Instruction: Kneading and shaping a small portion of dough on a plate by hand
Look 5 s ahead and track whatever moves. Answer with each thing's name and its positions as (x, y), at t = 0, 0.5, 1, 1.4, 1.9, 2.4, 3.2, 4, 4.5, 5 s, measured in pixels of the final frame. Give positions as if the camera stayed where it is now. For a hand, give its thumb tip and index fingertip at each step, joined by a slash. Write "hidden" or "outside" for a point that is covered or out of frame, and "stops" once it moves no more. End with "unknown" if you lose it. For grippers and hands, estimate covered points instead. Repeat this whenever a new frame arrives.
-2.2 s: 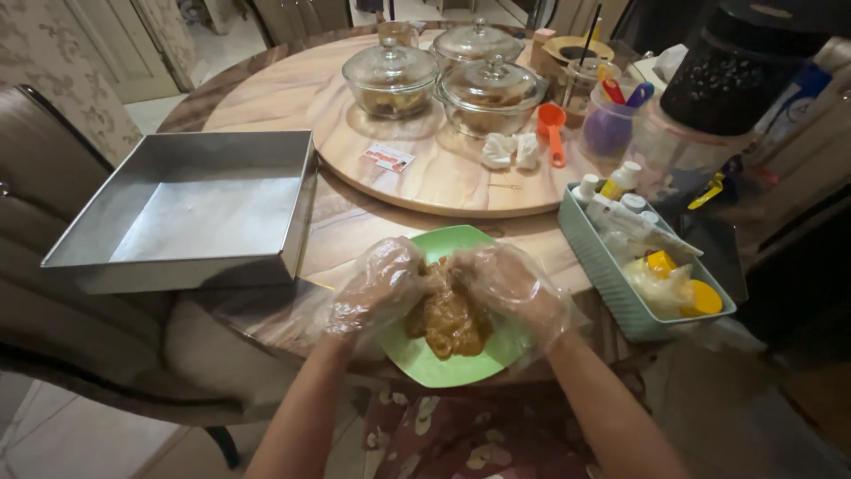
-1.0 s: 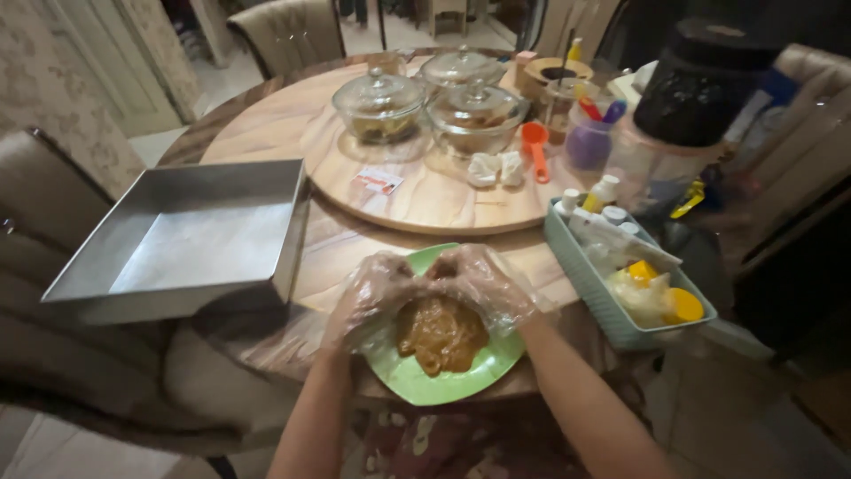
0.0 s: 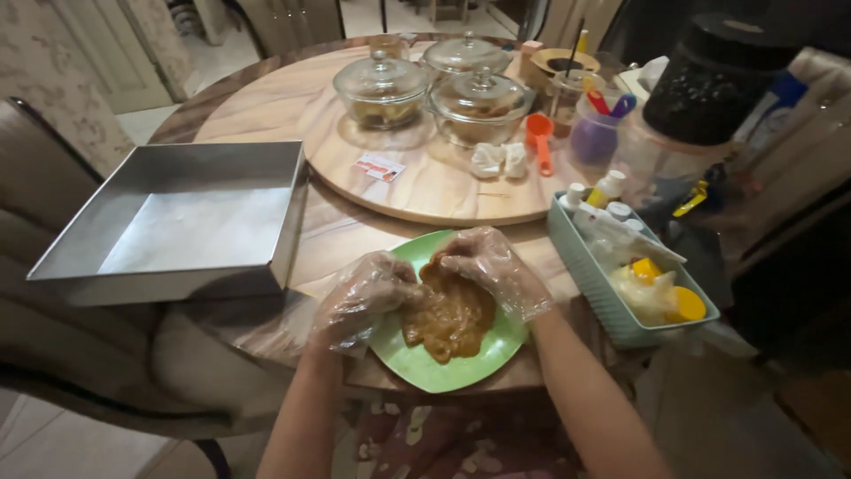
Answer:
large lump of brown dough: (448, 311) (447, 317) (447, 316) (447, 317) (447, 312) (449, 313) (450, 311) (445, 287) (444, 302) (444, 311)
left hand: (426, 293)/(420, 299) (430, 287)/(426, 287) (431, 285)/(429, 283) (434, 273)/(431, 282) (434, 279)/(436, 280) (446, 306)/(434, 290) (452, 311)/(450, 295) (460, 277)/(463, 267) (445, 269)/(442, 283) (438, 264)/(439, 273)
right hand: (435, 272)/(431, 261) (427, 277)/(422, 266) (418, 295)/(419, 274) (424, 281)/(420, 263) (426, 265)/(425, 261) (433, 296)/(437, 275) (458, 304)/(449, 287) (444, 281)/(437, 244) (449, 260)/(457, 276) (439, 259)/(453, 274)

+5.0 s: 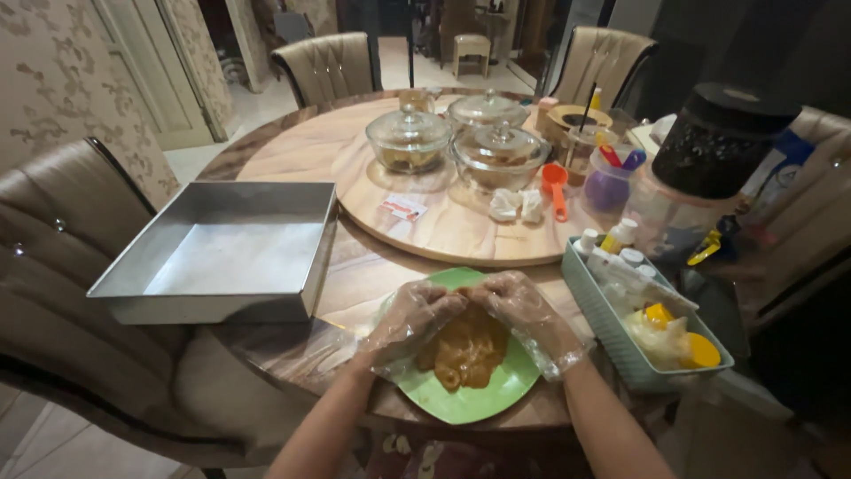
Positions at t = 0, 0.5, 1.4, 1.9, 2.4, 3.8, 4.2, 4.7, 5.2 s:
left hand: (460, 299)/(460, 307) (478, 309)/(467, 304) (458, 300)/(465, 308) (455, 285)/(457, 300) (440, 311)/(432, 291) (434, 322)/(437, 290) (451, 317)/(447, 288) (454, 320)/(450, 286) (477, 346)/(474, 291)
right hand: (462, 293)/(475, 308) (469, 293)/(475, 301) (464, 322)/(468, 312) (472, 288)/(476, 307) (458, 299)/(451, 289) (461, 294)/(467, 304) (457, 298)/(457, 298) (456, 309)/(457, 309) (454, 316)/(454, 308)

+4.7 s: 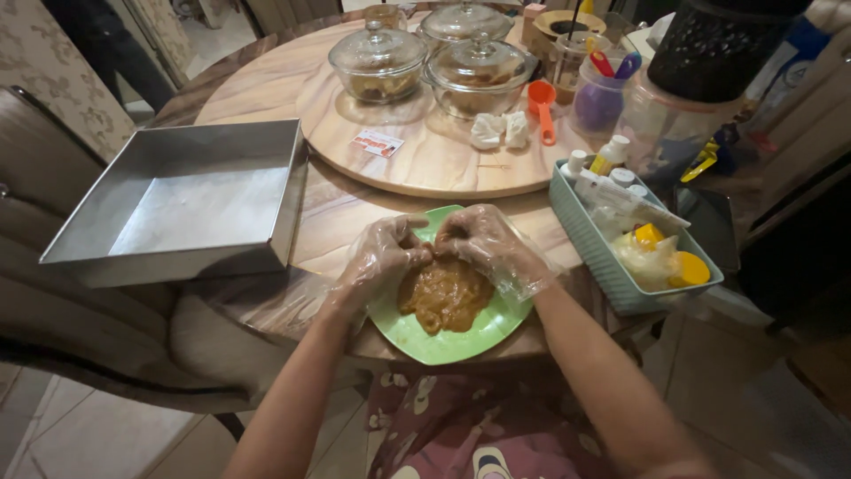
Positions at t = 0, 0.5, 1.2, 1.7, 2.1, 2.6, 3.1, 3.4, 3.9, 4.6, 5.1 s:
small piece of brown dough: hidden hidden hidden hidden hidden (474, 230) (485, 234) (494, 219) (475, 243) (449, 237) (450, 233)
left hand: (436, 260)/(430, 227) (458, 285)/(453, 229) (450, 283)/(447, 227) (440, 279)/(438, 229) (442, 279)/(439, 229) (441, 280)/(440, 229) (443, 280)/(445, 228) (442, 276)/(440, 226) (444, 280)/(442, 228) (467, 261)/(464, 251) (448, 245)/(449, 235)
right hand: (436, 250)/(438, 249) (435, 257)/(435, 249) (444, 235)/(447, 230) (446, 253)/(443, 236) (460, 243)/(453, 234) (469, 253)/(461, 232) (479, 220)/(475, 211) (483, 203)/(481, 197) (465, 232)/(463, 225) (451, 238)/(457, 231) (437, 240)/(441, 229)

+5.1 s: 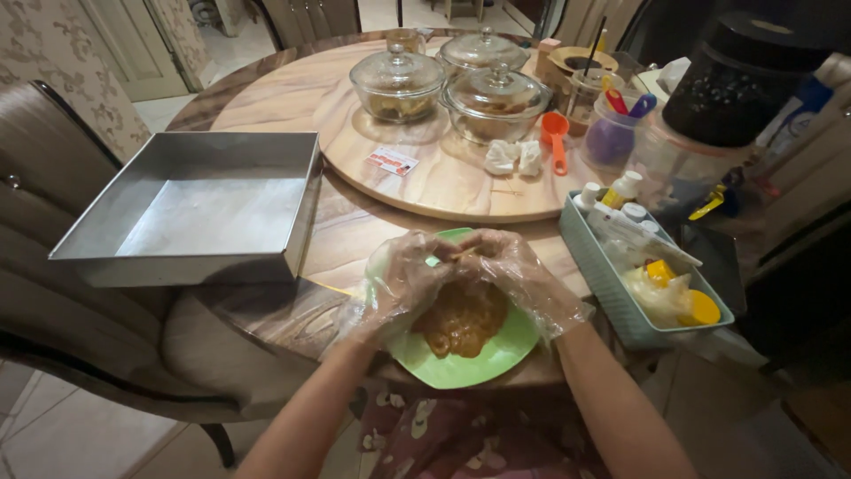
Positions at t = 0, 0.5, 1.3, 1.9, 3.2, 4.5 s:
left hand: (459, 265)/(461, 255) (472, 262)/(474, 234) (464, 250)/(451, 223) (460, 255)/(464, 247) (465, 257)/(458, 224) (464, 263)/(451, 228)
right hand: (449, 259)/(452, 248) (446, 252)/(438, 231) (460, 252)/(460, 240) (432, 268)/(432, 249) (451, 265)/(440, 242) (443, 257)/(450, 249)

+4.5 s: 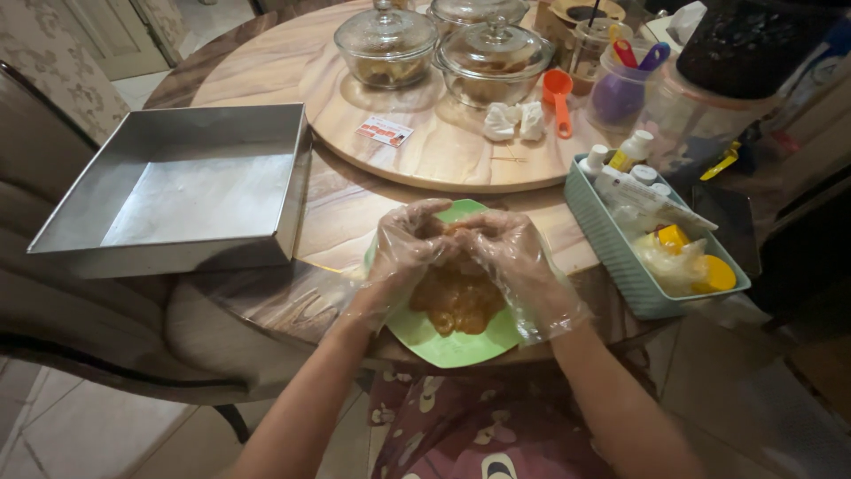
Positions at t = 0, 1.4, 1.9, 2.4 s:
left hand: (463, 241)/(449, 204) (452, 231)/(446, 195) (393, 202)/(450, 202) (369, 214)/(438, 205)
right hand: (441, 236)/(448, 227) (470, 217)/(462, 216) (438, 241)/(425, 224) (438, 286)/(419, 269)

